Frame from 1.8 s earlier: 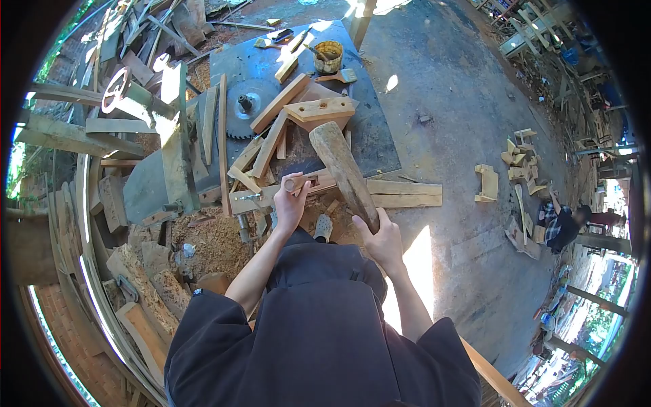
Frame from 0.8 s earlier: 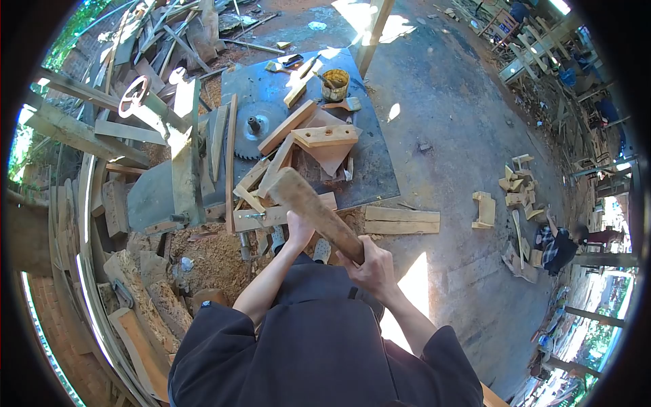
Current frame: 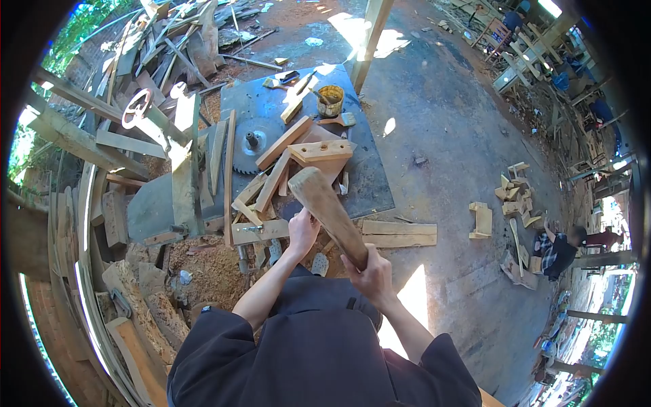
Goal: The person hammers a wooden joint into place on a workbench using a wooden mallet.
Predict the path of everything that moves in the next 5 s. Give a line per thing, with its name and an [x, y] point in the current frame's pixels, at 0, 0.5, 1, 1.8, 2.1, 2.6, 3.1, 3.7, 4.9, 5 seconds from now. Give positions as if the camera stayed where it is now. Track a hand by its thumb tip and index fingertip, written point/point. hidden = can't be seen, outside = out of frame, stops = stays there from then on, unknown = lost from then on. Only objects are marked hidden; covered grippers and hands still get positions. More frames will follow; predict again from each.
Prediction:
wooden club mallet: [329, 215] [332, 210] [364, 213] [354, 231] [380, 218] [396, 225] [391, 228] [379, 243] [369, 241] [367, 239]
wood-handled chisel: [313, 214] [318, 210] [299, 205] [308, 214] [328, 209] [336, 208] [322, 200] [288, 216] [299, 222] [302, 221]
left hand: [320, 216]/[314, 208] [323, 213]/[319, 205] [311, 208]/[302, 200] [317, 214]/[309, 205] [332, 213]/[326, 204] [339, 211]/[333, 203] [325, 205]/[322, 199] [301, 217]/[294, 209] [311, 220]/[303, 213] [313, 222]/[305, 215]
right hand: [346, 254]/[362, 246] [346, 250]/[363, 244] [366, 248]/[378, 250] [360, 263]/[377, 262] [370, 257]/[376, 259] [380, 250]/[379, 255] [384, 249]/[384, 252] [374, 262]/[376, 270] [367, 265]/[370, 275] [366, 266]/[370, 276]

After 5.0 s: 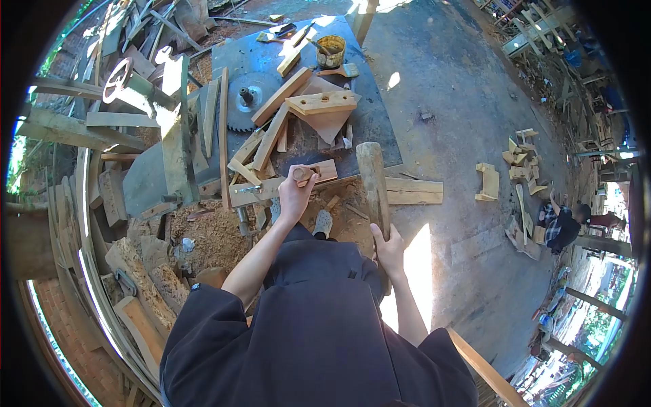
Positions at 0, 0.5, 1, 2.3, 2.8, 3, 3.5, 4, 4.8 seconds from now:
wooden club mallet: [374, 193] [331, 177] [335, 175] [337, 183] [339, 182] [360, 169] [386, 171] [382, 176] [397, 193]
wood-handled chisel: [302, 175] [312, 174] [316, 171] hidden hidden [333, 163] [342, 160] [344, 162] [359, 165]
left hand: [315, 175]/[305, 168] [323, 175]/[316, 165] [326, 172]/[317, 163] [341, 164]/[334, 165] [342, 162]/[337, 163] [346, 164]/[343, 162] [353, 160]/[344, 163] [354, 161]/[350, 160] [364, 165]/[356, 163]
right hand: [373, 224]/[378, 234] [346, 221]/[367, 215] [350, 222]/[371, 214] [348, 225]/[368, 218] [350, 225]/[369, 219] [358, 219]/[373, 215] [378, 219]/[389, 215] [371, 222]/[380, 216] [385, 225]/[390, 218]

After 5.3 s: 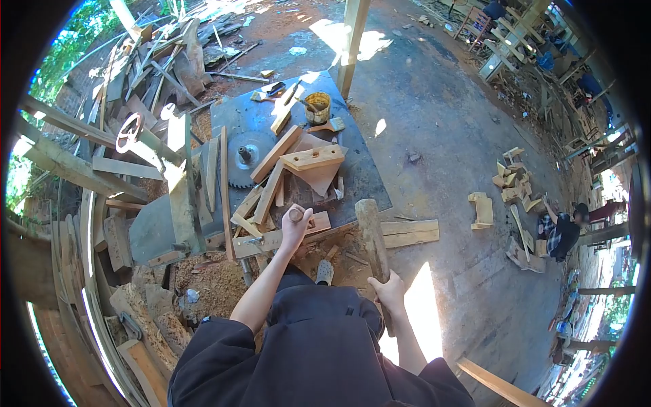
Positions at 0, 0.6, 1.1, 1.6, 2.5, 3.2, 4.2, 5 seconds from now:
wooden club mallet: [374, 248] [356, 244] [357, 245] [350, 244] stops
wood-handled chisel: [296, 216] [302, 228] [296, 226] [297, 230] [295, 230] [297, 225] [293, 220] [291, 235]
left hand: [311, 210]/[307, 215] [316, 221]/[310, 225] [311, 218]/[306, 225] [311, 222]/[306, 227] [311, 221]/[305, 227] [313, 219]/[307, 224] [309, 214]/[302, 221] [305, 233]/[299, 231]
right hand: [370, 277]/[378, 276] [359, 279]/[369, 271] [358, 280]/[368, 273] [354, 280]/[364, 272] [353, 278]/[364, 275] [352, 281]/[364, 276] [353, 282]/[367, 277] [354, 280]/[371, 272]

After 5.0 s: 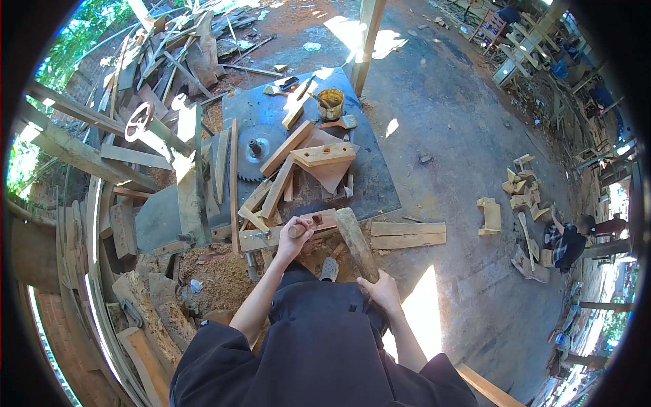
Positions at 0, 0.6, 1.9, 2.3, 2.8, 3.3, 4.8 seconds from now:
wood-handled chisel: [298, 231] [301, 232] [294, 232] [293, 229] [294, 232] [298, 231] [316, 223]
left hand: [312, 230]/[306, 227] [314, 234]/[311, 229] [311, 229]/[306, 224] [311, 225]/[306, 220] [310, 231]/[305, 225] [311, 230]/[308, 225] [316, 225]/[311, 214]

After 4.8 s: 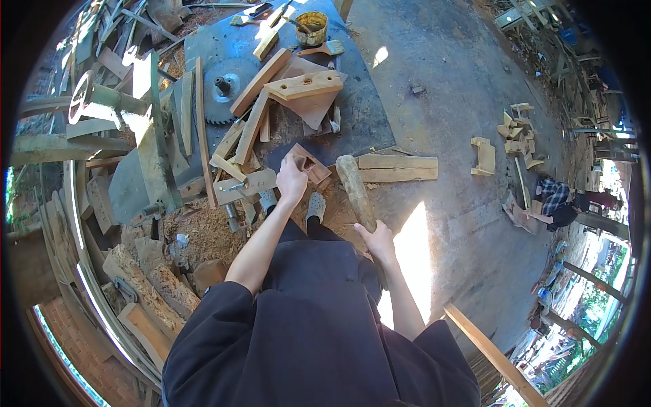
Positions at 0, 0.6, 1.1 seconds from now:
wooden club mallet: [357, 194] [354, 196] [341, 194]
wood-handled chisel: [298, 166] [302, 171] [272, 164]
short wooden block with square mortise: [307, 165] [308, 169] [296, 175]
left hand: [299, 168]/[293, 156] [302, 183]/[297, 163] [284, 165]/[279, 160]

